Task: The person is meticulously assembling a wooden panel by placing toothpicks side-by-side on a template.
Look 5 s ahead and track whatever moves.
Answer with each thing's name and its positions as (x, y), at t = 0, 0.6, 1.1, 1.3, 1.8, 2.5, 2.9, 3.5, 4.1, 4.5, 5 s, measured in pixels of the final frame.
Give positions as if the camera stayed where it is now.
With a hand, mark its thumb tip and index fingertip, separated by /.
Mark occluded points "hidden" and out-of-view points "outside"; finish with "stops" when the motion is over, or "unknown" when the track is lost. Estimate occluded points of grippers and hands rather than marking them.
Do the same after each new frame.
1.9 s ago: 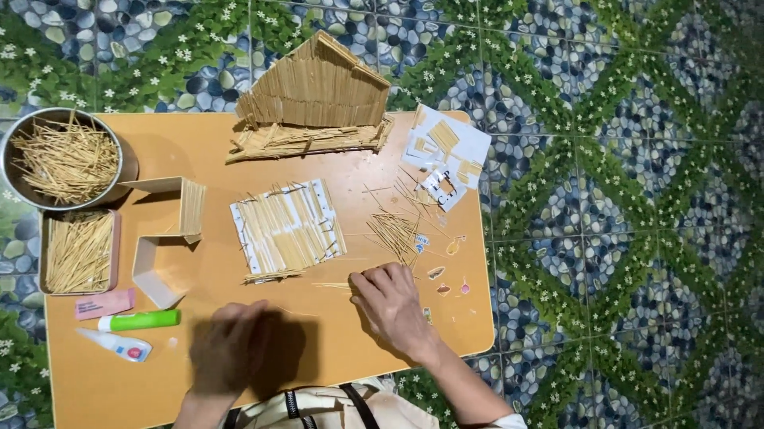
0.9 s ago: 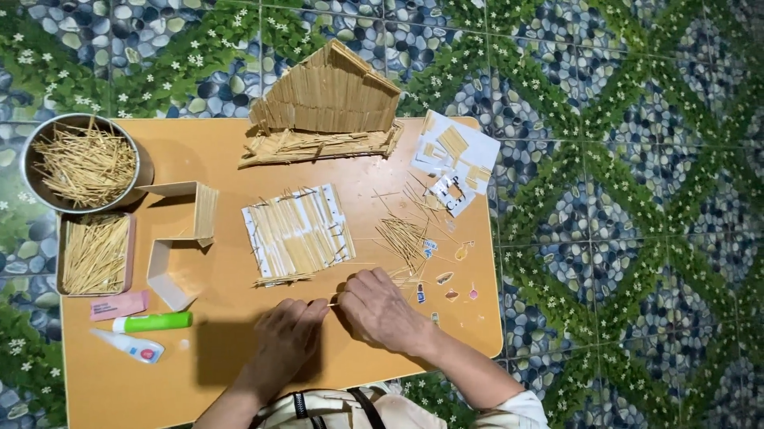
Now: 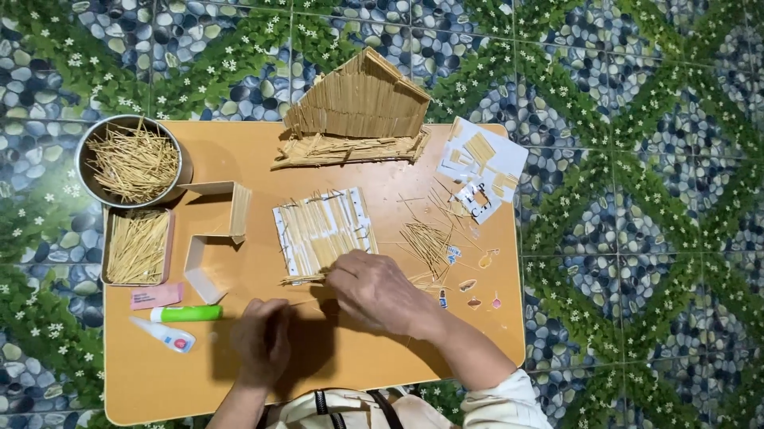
single toothpick: (304, 303) (293, 288) (306, 298) (306, 296) (306, 281) hidden hidden hidden hidden hidden hidden
left hand: (286, 310)/(287, 304) (274, 301)/(272, 294) (291, 306)/(295, 297) (294, 305)/(292, 295) (294, 298)/(284, 282) (284, 309)/(252, 287) (287, 303)/(253, 273) (285, 297)/(244, 260) (301, 298)/(266, 258) (299, 298)/(268, 259) (290, 311)/(289, 287)
right hand: (338, 289)/(336, 285) (328, 288)/(318, 275) (325, 296)/(337, 299) (328, 293)/(337, 295) (328, 279)/(334, 283) (375, 212)/(360, 181) (374, 209)/(359, 182) (375, 234)/(374, 217) (381, 259)/(376, 239) (373, 266)/(375, 256) (358, 285)/(357, 282)

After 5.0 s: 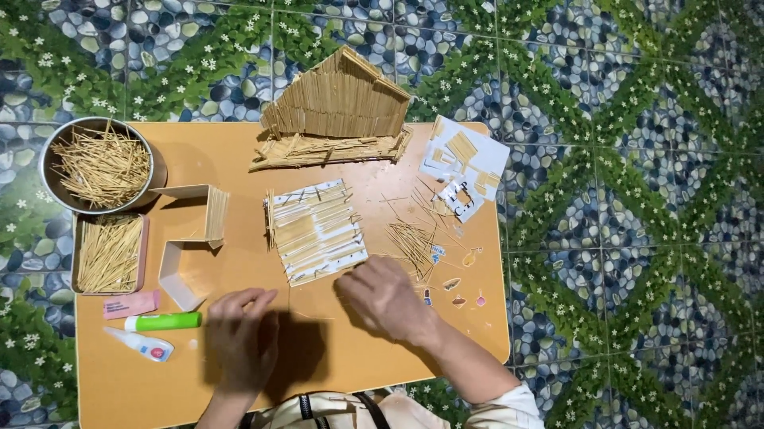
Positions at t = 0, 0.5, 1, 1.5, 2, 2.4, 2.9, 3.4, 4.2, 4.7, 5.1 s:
single toothpick: hidden hidden hidden hidden hidden hidden (325, 301) (320, 299) (317, 277) stops
left hand: (274, 315)/(273, 291) (310, 336)/(314, 312) (321, 340)/(324, 320) (379, 350)/(380, 300) (392, 350)/(402, 306) (336, 323)/(346, 314) (318, 314)/(319, 297) (313, 304)/(311, 299) (298, 285)/(294, 281) (294, 278)/(294, 275) (293, 277)/(292, 276)
right hand: (343, 287)/(342, 284) (333, 297)/(332, 293) (358, 286)/(365, 293) (399, 244)/(397, 240) (396, 245)/(398, 244) (394, 245)/(397, 245) (335, 296)/(343, 301) (328, 302)/(329, 298) (336, 275)/(335, 273) (336, 267)/(336, 264) (333, 267)/(334, 265)

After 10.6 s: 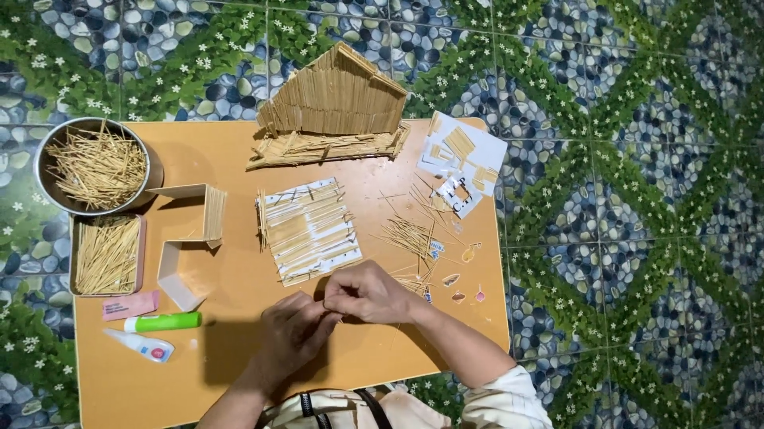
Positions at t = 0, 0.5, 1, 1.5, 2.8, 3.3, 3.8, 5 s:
single toothpick: (327, 306) (330, 305) (323, 294) (313, 290) (300, 276) (301, 276) (303, 277) hidden
left hand: (337, 316)/(330, 314) (330, 314)/(326, 310) (313, 304)/(312, 298) (297, 301)/(299, 290) (278, 281)/(279, 274) (280, 285)/(282, 280) (281, 287)/(285, 278) (278, 299)/(279, 284)
right hand: (332, 306)/(334, 307) (331, 300)/(336, 301) (337, 295)/(341, 294) (326, 290)/(327, 289) (322, 269)/(325, 267) (322, 269)/(325, 267) (322, 269)/(323, 265) (376, 258)/(371, 252)

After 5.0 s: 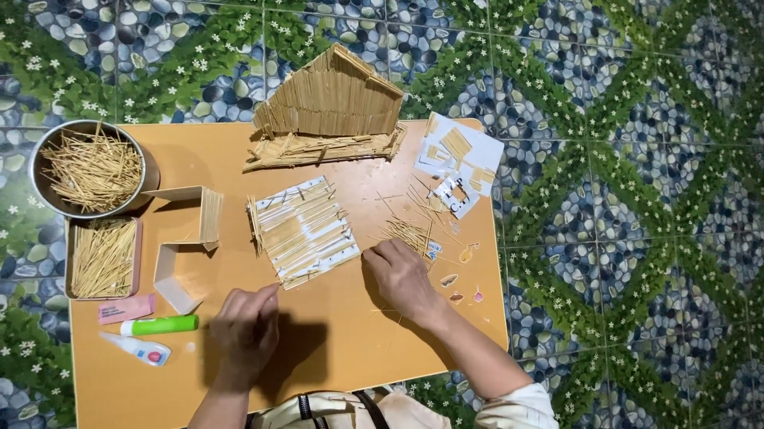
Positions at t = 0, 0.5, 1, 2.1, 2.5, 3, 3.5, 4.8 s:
single toothpick: hidden hidden (335, 293) (296, 282) (296, 281) hidden hidden hidden
left hand: (274, 301)/(274, 287) (320, 310)/(324, 301) (330, 307)/(329, 283) (278, 293)/(281, 286) (279, 293)/(281, 283) (283, 292)/(281, 286) (285, 291)/(286, 284) (325, 319)/(330, 307)
right hand: (372, 260)/(367, 254) (367, 274)/(366, 271) (353, 282)/(363, 281) (315, 275)/(303, 268) (313, 276)/(299, 266) (330, 254)/(328, 253) (339, 265)/(332, 255) (398, 289)/(397, 286)

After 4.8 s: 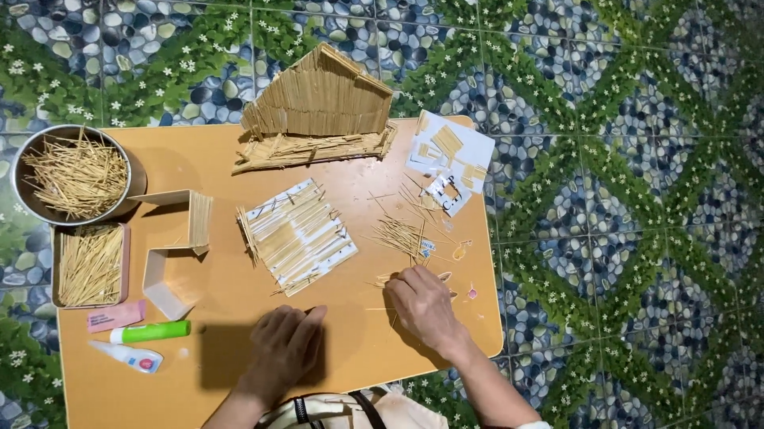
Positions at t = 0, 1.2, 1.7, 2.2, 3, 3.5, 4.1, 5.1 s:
single toothpick: (384, 284) (313, 294) (304, 284) (306, 284) hidden hidden hidden hidden
single toothpick: hidden hidden hidden hidden (382, 281) (372, 286) (330, 306) (312, 281)
left hand: (317, 321)/(323, 309) (293, 304)/(288, 297) (284, 296)/(282, 286) (281, 298)/(282, 286) (316, 320)/(324, 303) (320, 320)/(326, 304) (314, 319)/(313, 313) (281, 295)/(282, 282)
right hand: (391, 289)/(390, 286) (333, 291)/(335, 292) (326, 274)/(327, 275) (348, 267)/(342, 261) (391, 287)/(394, 287) (381, 288)/(384, 287) (342, 308)/(340, 305) (340, 276)/(334, 272)

